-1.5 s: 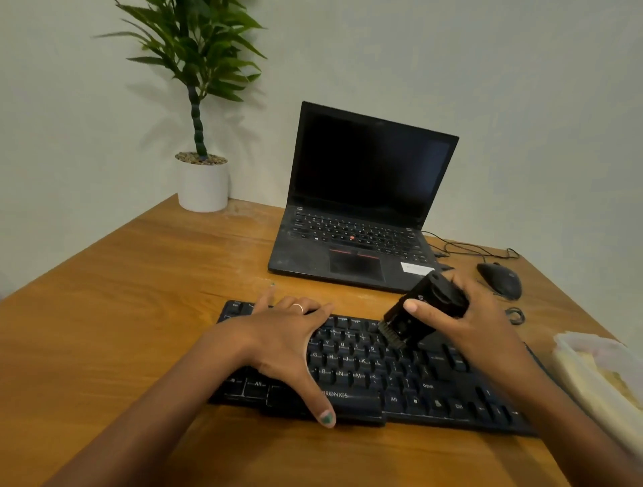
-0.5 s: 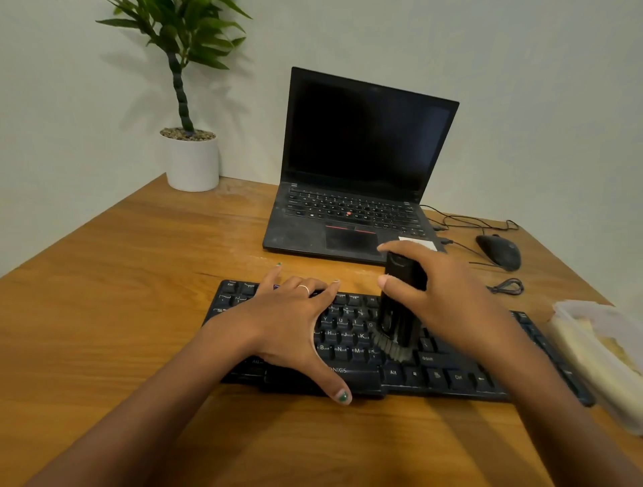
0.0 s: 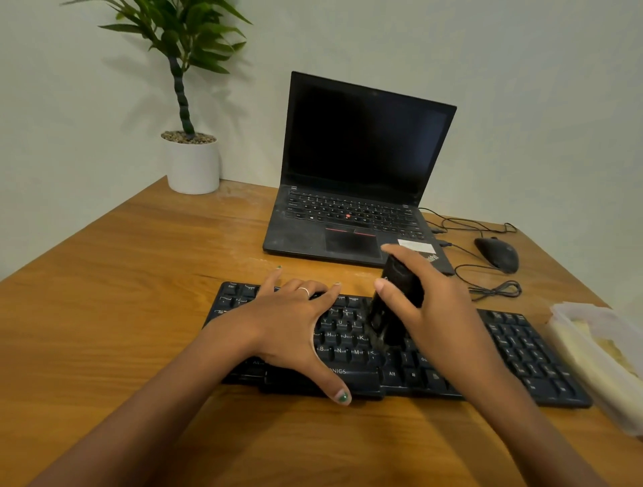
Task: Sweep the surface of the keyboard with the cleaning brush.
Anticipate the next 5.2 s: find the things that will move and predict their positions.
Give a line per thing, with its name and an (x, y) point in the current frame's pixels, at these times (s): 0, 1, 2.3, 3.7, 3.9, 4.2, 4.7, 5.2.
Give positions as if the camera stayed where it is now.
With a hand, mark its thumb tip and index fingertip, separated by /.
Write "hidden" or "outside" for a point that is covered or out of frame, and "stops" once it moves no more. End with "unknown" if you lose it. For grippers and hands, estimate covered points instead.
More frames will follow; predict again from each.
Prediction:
black cleaning brush: (395, 299) (410, 329) (385, 309) (380, 290) (390, 288) (387, 283) (388, 298) (382, 297)
right hand: (374, 278)/(378, 233) (384, 296)/(385, 244) (363, 283)/(374, 231) (361, 266)/(373, 219) (373, 259)/(381, 215) (372, 256)/(380, 217) (369, 261)/(375, 217) (360, 274)/(363, 230)

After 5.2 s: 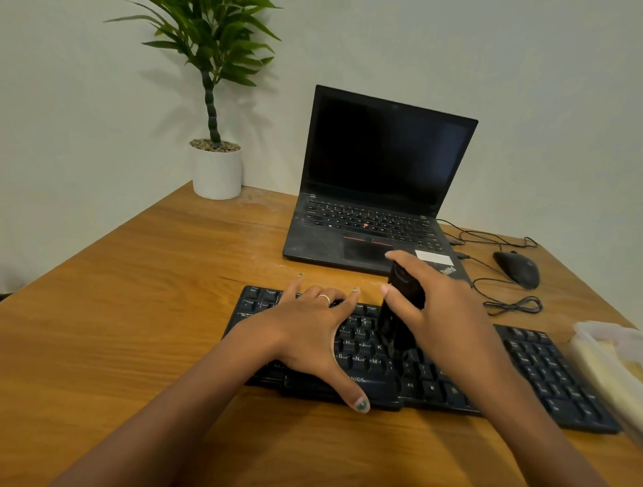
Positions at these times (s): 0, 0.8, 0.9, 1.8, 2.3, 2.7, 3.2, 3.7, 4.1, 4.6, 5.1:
black cleaning brush: (401, 306) (399, 328) (405, 333) (400, 330) (382, 332) (401, 328) (406, 322) (388, 316) (396, 306) (391, 304) (399, 287)
right hand: (380, 283)/(383, 240) (382, 330)/(357, 271) (383, 331)/(357, 279) (388, 332)/(361, 267) (373, 330)/(356, 266) (383, 326)/(359, 266) (391, 312)/(390, 262) (376, 297)/(375, 250) (378, 290)/(385, 240) (375, 287)/(380, 239) (383, 271)/(393, 226)

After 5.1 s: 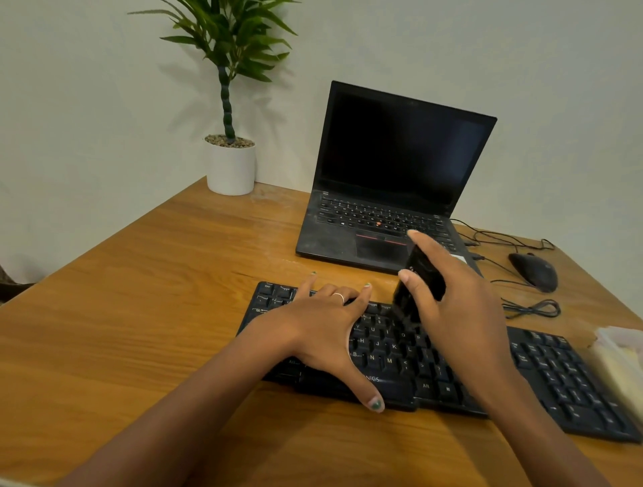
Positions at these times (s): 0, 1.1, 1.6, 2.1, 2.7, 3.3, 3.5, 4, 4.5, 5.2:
black cleaning brush: (417, 287) (396, 300) (413, 313) (416, 300) (423, 280) (407, 271) (412, 274) (402, 277) (389, 280) (395, 275)
left hand: (378, 396)/(377, 278) (378, 396)/(373, 278) (377, 395)/(374, 278) (376, 396)/(372, 277) (372, 393)/(365, 279) stops
right hand: (401, 270)/(411, 225) (379, 286)/(380, 235) (396, 289)/(392, 244) (399, 277)/(396, 233) (416, 262)/(424, 219) (392, 257)/(395, 218) (400, 257)/(404, 219) (390, 260)/(389, 221) (379, 261)/(377, 223) (382, 261)/(381, 222)

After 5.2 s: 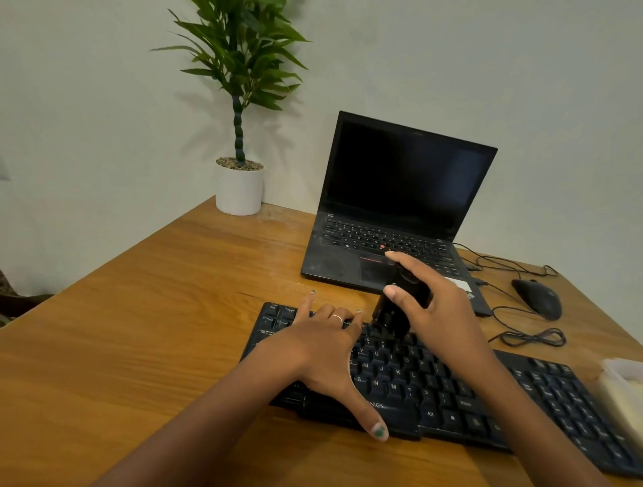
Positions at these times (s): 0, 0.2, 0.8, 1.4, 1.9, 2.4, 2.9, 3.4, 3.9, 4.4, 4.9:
black cleaning brush: (400, 301) (395, 298) (418, 306) (415, 318) (411, 311) (403, 319) (410, 315) (404, 331) (419, 331) (413, 348) (411, 348)
left hand: (377, 418)/(367, 304) (377, 420)/(367, 305) (376, 420)/(367, 304) (366, 421)/(358, 297) (326, 424)/(297, 307) (324, 429)/(291, 309) (320, 427)/(288, 309) (321, 429)/(288, 308) (321, 427)/(288, 309) (320, 429)/(286, 310) (321, 432)/(286, 311)
right hand: (387, 287)/(386, 249) (382, 280)/(387, 241) (405, 286)/(407, 248) (396, 311)/(418, 274) (387, 330)/(420, 261) (385, 338)/(403, 268) (392, 333)/(416, 264) (391, 350)/(407, 276) (401, 349)/(429, 275) (397, 370)/(415, 288) (393, 369)/(415, 288)

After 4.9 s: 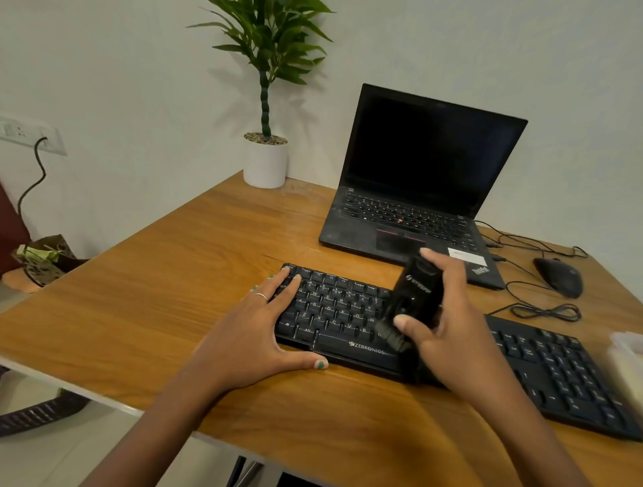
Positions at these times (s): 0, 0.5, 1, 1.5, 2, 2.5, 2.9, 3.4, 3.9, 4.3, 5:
black cleaning brush: (411, 301) (390, 307) (362, 313) (348, 316) (331, 309) (327, 304) (333, 303) (386, 307) (412, 311) (438, 337) (404, 302)
right hand: (394, 320)/(418, 248) (371, 330)/(400, 251) (350, 339)/(364, 267) (337, 335)/(340, 270) (320, 331)/(325, 263) (316, 325)/(314, 253) (322, 326)/(321, 251) (377, 331)/(365, 255) (398, 334)/(401, 256) (420, 363)/(433, 279) (382, 311)/(402, 251)

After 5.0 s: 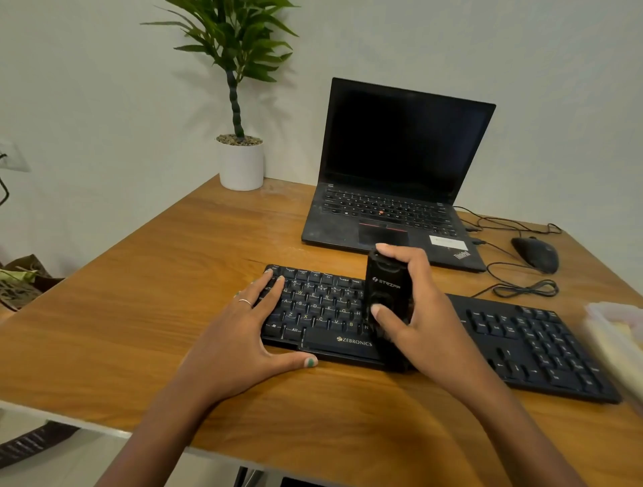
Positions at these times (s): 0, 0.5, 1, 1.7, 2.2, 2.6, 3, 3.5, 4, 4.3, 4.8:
black cleaning brush: (387, 294) (366, 289) (382, 292) (337, 297) (360, 281) (348, 289) (359, 279) (345, 286) (372, 275) (386, 273) (391, 276)
right hand: (366, 305)/(380, 245) (345, 301)/(357, 244) (359, 303)/(378, 248) (317, 310)/(324, 255) (336, 293)/(349, 240) (328, 300)/(343, 245) (335, 290)/(348, 236) (325, 299)/(336, 244) (349, 283)/(367, 229) (361, 282)/(381, 231) (370, 285)/(386, 233)

